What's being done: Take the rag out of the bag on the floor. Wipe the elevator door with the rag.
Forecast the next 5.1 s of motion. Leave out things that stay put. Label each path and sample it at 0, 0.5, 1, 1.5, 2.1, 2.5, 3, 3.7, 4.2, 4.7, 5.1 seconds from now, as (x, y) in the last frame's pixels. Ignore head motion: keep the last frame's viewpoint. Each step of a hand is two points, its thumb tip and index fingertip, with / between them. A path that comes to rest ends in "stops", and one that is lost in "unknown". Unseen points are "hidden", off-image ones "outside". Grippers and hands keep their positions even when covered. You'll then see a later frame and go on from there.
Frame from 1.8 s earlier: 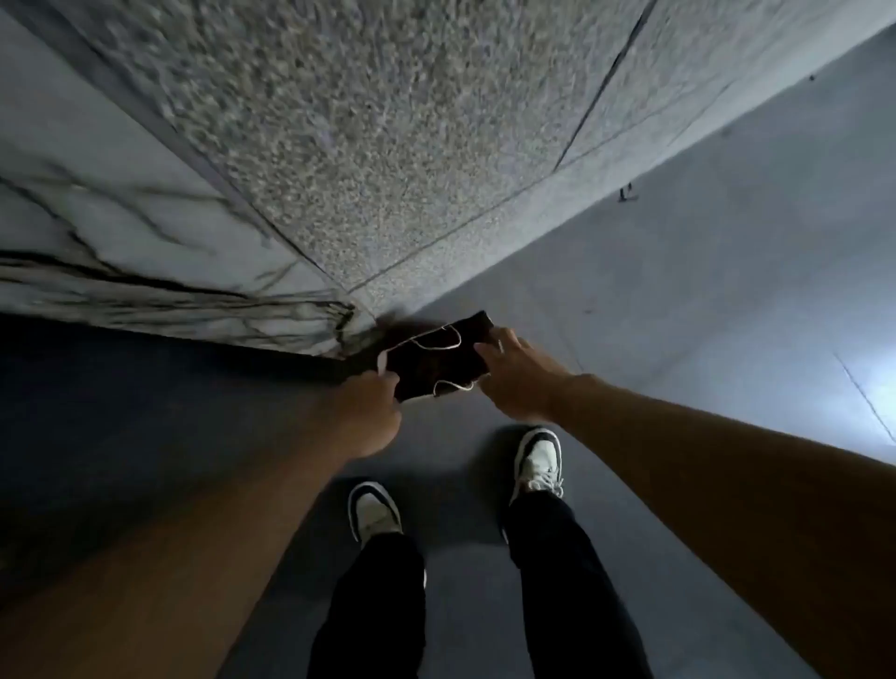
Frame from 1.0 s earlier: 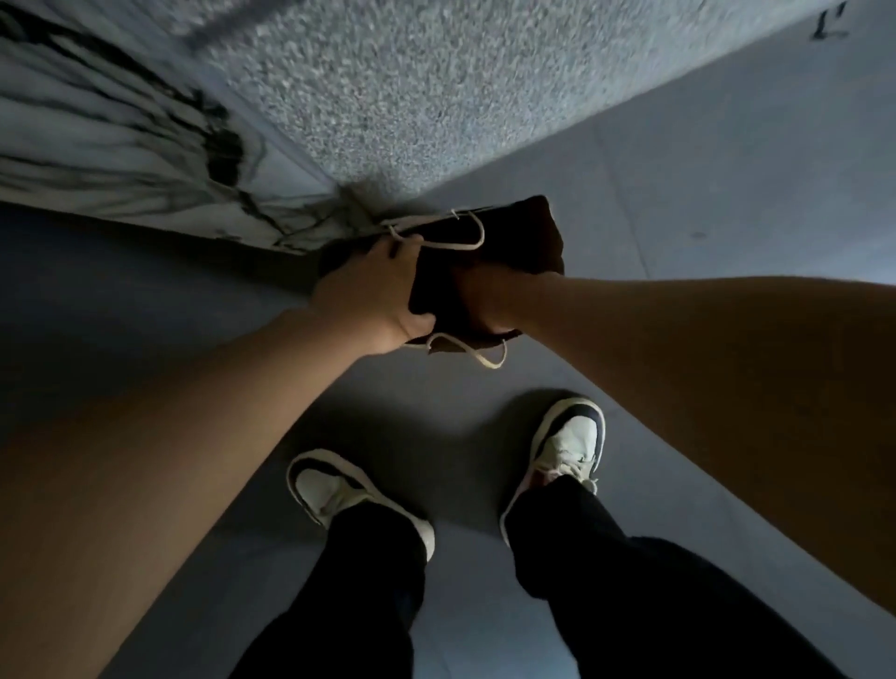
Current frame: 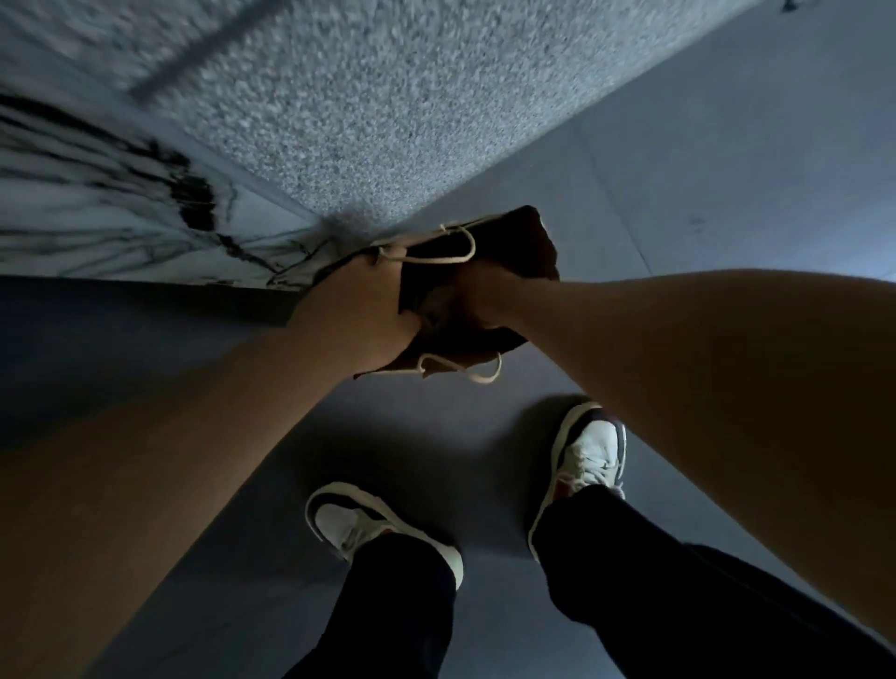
beige cloth rag: (438, 308) (527, 147) hidden hidden hidden hidden hidden hidden hidden hidden hidden
left hand: (416, 309)/(408, 264) (365, 208)/(328, 120) unknown
right hand: (460, 303)/(457, 294) (591, 76)/(613, 112) unknown

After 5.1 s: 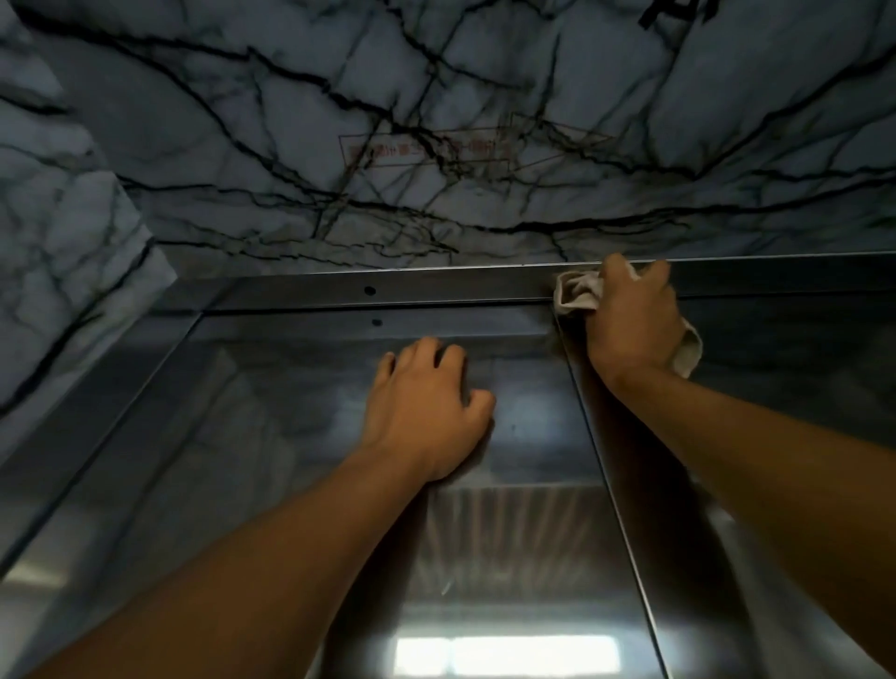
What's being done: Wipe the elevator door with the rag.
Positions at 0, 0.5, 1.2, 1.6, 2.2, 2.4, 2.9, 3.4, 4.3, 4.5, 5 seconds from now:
beige cloth rag: (591, 297) (562, 291) (503, 293) (458, 294) (375, 294) (371, 294) (279, 313) (223, 325) (184, 369) (174, 383) (153, 410)
left hand: (481, 386)/(462, 364) (449, 416)/(446, 358) (127, 432)/(154, 366) (136, 417)/(162, 359) (133, 412)/(139, 374) (133, 410)/(146, 372) (129, 393)/(135, 362) (130, 391)/(142, 368) (61, 505)/(95, 451) (47, 528)/(72, 469) (4, 560)/(31, 494)
right hand: (603, 303)/(613, 277) (570, 308)/(585, 278) (508, 315)/(527, 278) (473, 311)/(483, 279) (378, 313)/(394, 278) (383, 306)/(396, 275) (273, 302)/(282, 286) (182, 305)/(196, 288) (140, 375)/(158, 327) (125, 388)/(142, 349) (105, 416)/(121, 374)

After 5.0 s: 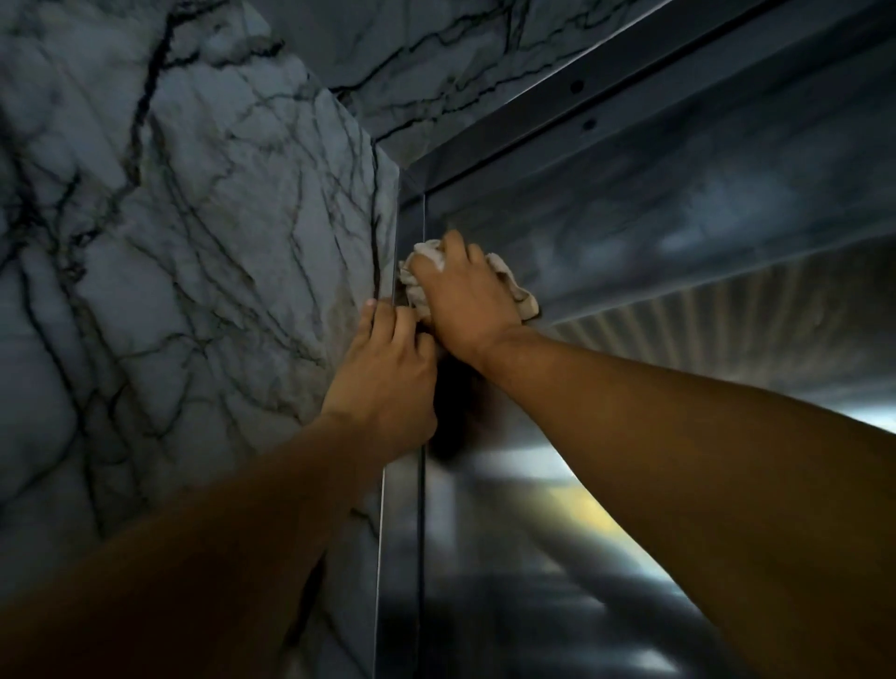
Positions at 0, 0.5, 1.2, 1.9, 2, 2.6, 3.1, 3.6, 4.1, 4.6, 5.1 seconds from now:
beige cloth rag: (451, 277) (452, 324) (461, 453) (455, 512) (461, 534) (469, 655) outside outside outside outside outside
left hand: (431, 386)/(416, 350) (380, 431)/(373, 350) (364, 513)/(326, 408) (356, 523)/(328, 417) (356, 529)/(330, 425) outside/(301, 590) outside outside outside outside outside
right hand: (425, 290)/(417, 258) (435, 352)/(420, 319) (424, 480)/(413, 437) (415, 554)/(407, 487) (420, 577)/(411, 508) outside/(409, 623) outside outside outside outside outside

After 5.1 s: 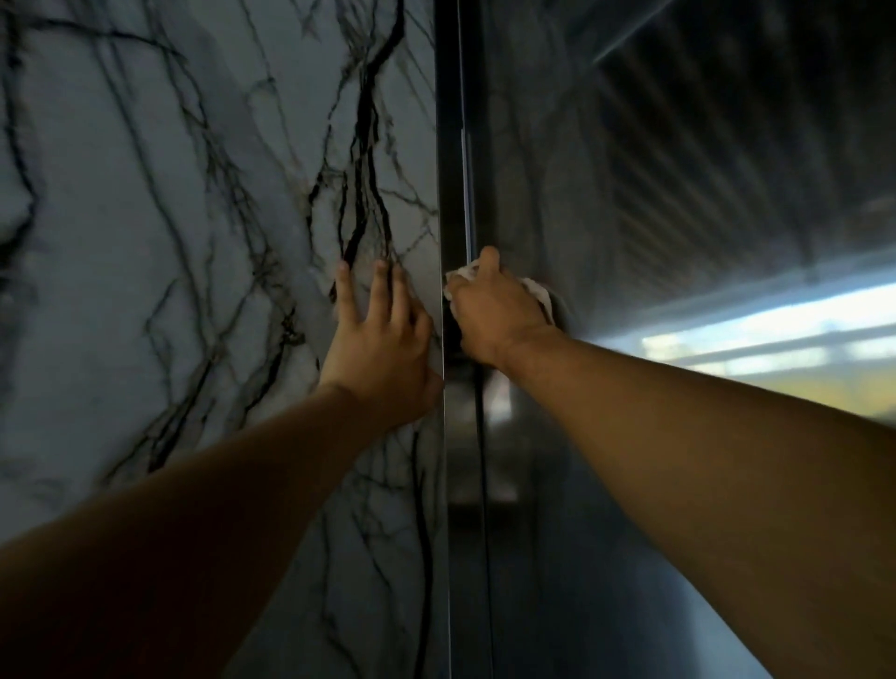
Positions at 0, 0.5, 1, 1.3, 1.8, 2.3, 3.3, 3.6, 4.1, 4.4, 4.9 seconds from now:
beige cloth rag: (493, 290) (498, 356) (505, 436) (508, 468) (511, 565) outside outside outside outside outside outside
left hand: (445, 360)/(416, 293) (448, 420)/(417, 339) (435, 478)/(415, 392) (438, 496)/(412, 414) (413, 644)/(398, 545) outside outside outside outside outside outside
right hand: (470, 331)/(460, 289) (467, 403)/(458, 354) (473, 489)/(459, 431) (478, 504)/(464, 450) (489, 615)/(475, 574) outside outside outside outside outside outside

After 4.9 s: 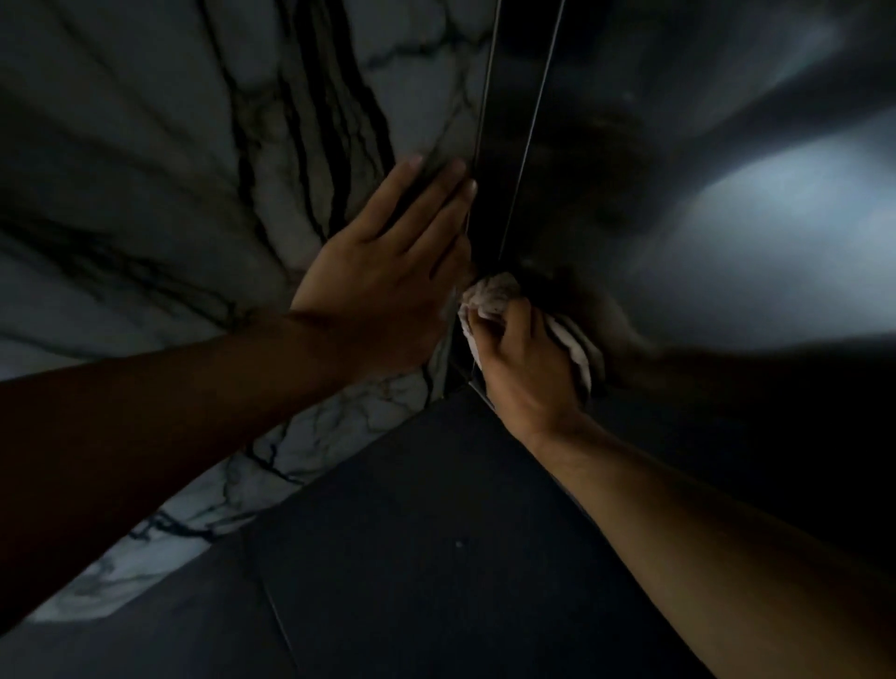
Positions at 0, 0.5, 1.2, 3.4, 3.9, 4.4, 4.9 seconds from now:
beige cloth rag: (505, 305) (485, 370) (488, 407) hidden hidden outside outside
left hand: (459, 294)/(462, 216) (415, 414)/(431, 341) (405, 438)/(419, 367) outside outside outside outside
right hand: (489, 317)/(481, 299) (463, 380)/(480, 357) (462, 402)/(475, 380) unknown

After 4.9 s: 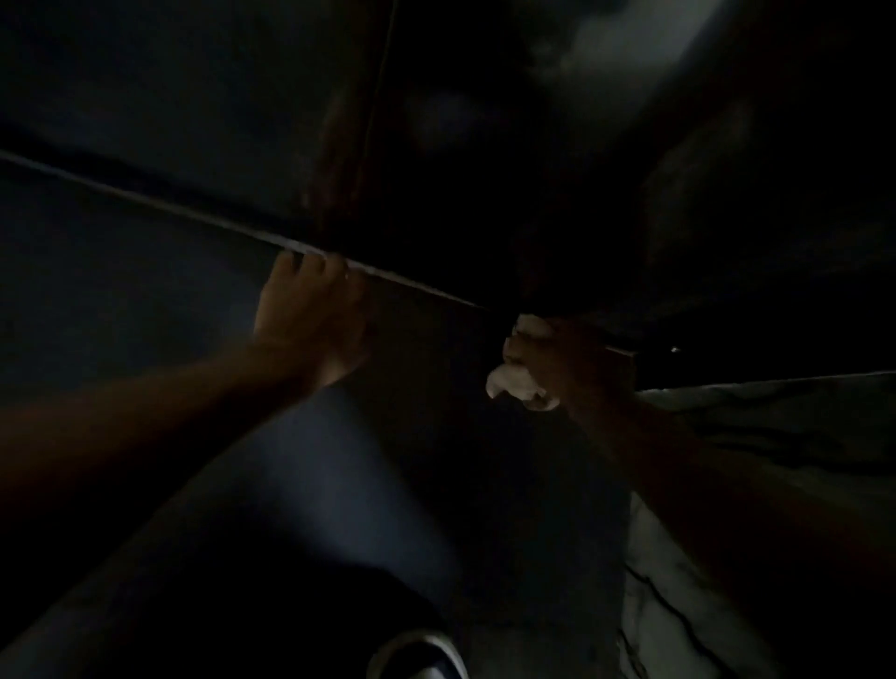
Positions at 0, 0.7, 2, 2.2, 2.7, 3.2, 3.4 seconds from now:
beige cloth rag: (524, 371) (566, 414) hidden hidden hidden hidden hidden
right hand: (506, 351)/(522, 343) (573, 412)/(570, 338) unknown

